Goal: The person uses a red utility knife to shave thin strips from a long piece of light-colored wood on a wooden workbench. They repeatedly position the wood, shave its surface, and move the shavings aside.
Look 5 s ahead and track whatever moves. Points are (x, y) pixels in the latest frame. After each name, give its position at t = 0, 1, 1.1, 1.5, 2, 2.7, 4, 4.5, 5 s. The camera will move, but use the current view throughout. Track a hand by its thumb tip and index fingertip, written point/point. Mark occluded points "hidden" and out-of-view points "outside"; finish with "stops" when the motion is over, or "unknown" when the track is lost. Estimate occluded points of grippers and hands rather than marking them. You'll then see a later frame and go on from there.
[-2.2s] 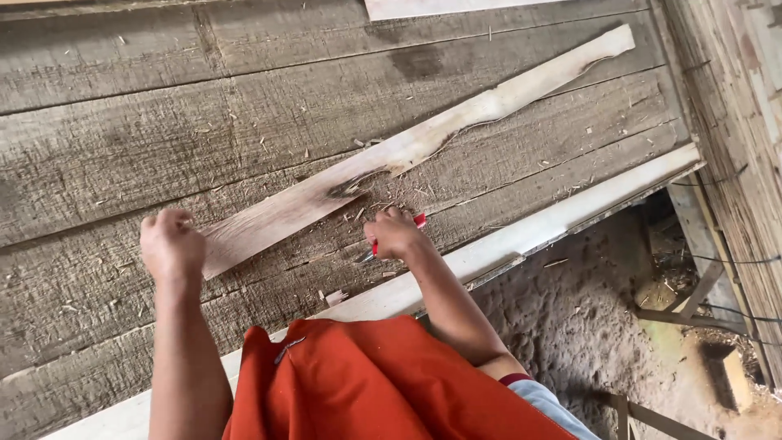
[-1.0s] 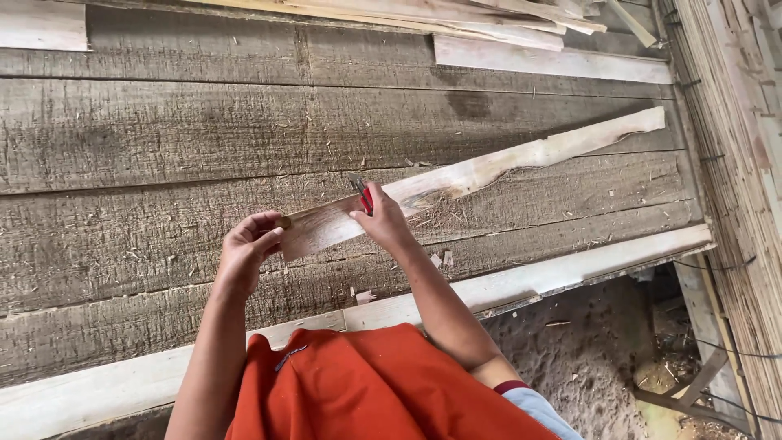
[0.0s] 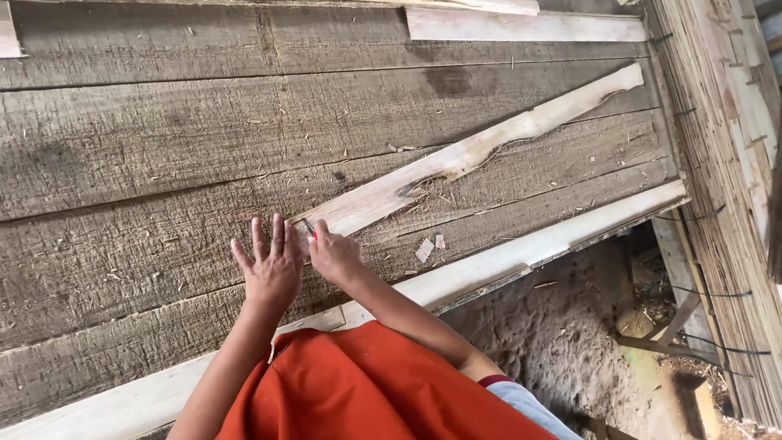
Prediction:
red utility knife: (313, 233) (310, 233) (309, 234) (314, 242) (318, 250) (323, 254) (308, 225) (307, 222) (311, 231)
right hand: (315, 242)/(317, 239) (312, 246)/(313, 242) (313, 244)/(313, 240) (319, 253)/(318, 250) (320, 260)/(321, 256) (325, 269)/(329, 265) (312, 233)/(314, 231) (307, 234)/(309, 234) (313, 243)/(314, 243)

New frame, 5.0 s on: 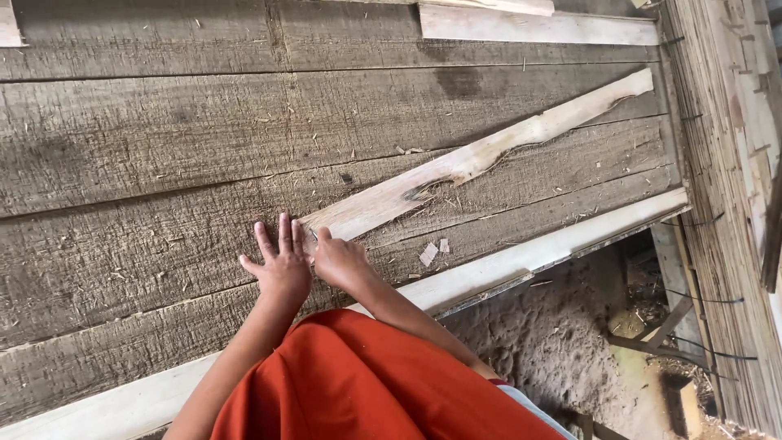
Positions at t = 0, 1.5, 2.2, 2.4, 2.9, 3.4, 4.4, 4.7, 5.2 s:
red utility knife: (316, 237) (333, 267) (313, 230) (312, 229) (312, 230) (311, 228) (316, 238) (320, 244) (326, 258)
right hand: (319, 250)/(319, 249) (332, 284)/(339, 276) (316, 239)/(318, 239) (312, 240)/(319, 238) (313, 240)/(317, 238) (312, 241)/(316, 234) (319, 255)/(320, 250) (324, 258)/(324, 254) (330, 269)/(333, 256)

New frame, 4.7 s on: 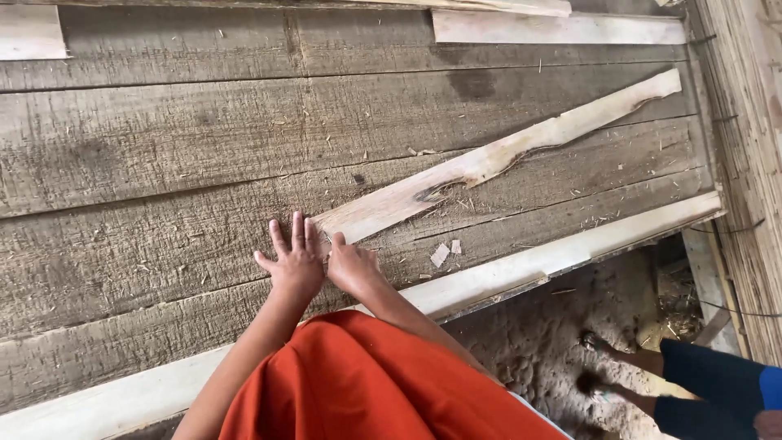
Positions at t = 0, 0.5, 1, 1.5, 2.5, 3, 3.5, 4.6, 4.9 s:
red utility knife: (330, 243) (337, 257) (340, 266) (324, 230) (322, 228) (329, 242) (336, 257) (349, 264) (324, 231)
left hand: (308, 264)/(307, 227) (321, 253)/(308, 225) (322, 255)/(307, 225) (311, 262)/(306, 227) (316, 258)/(307, 225) stops
right hand: (334, 257)/(334, 252) (341, 268)/(344, 255) (344, 281)/(348, 272) (324, 239)/(327, 235) (323, 240)/(328, 236) (331, 257)/(335, 253) (339, 270)/(344, 262) (348, 275)/(356, 268) (323, 239)/(329, 237)

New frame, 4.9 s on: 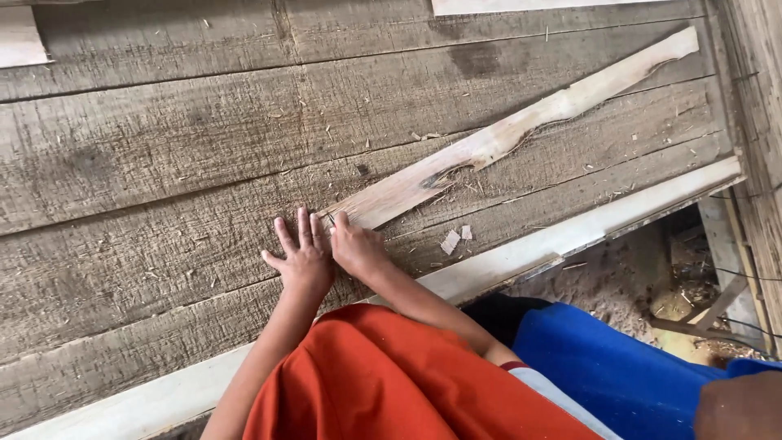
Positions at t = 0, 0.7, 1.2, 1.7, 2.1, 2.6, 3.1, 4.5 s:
red utility knife: (332, 225) (329, 221) (334, 229) (345, 248) (352, 262) (335, 225) stops
right hand: (332, 233)/(338, 230) (331, 235)/(334, 231) (336, 243)/(340, 239) (353, 260)/(356, 251) (358, 277)/(361, 266) (335, 235)/(341, 231) (329, 232)/(334, 230) (336, 237)/(340, 229)

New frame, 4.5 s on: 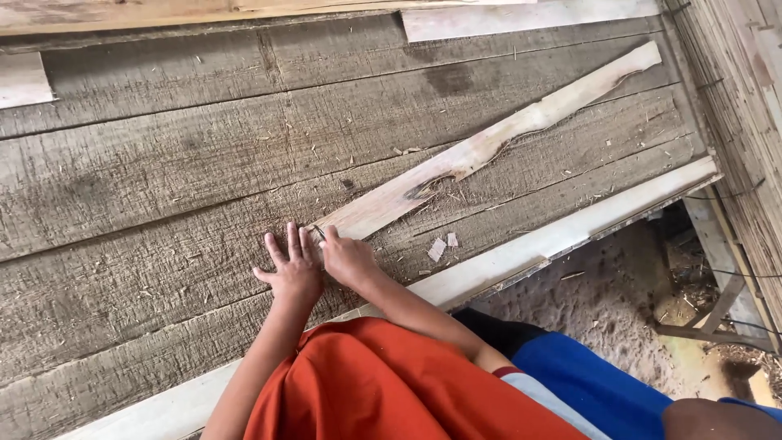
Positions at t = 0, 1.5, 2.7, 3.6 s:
red utility knife: (321, 236) (317, 232) (324, 247) (336, 261)
right hand: (324, 247)/(328, 240) (315, 246)/(322, 242) (327, 259)/(331, 257) (333, 273)/(342, 270)

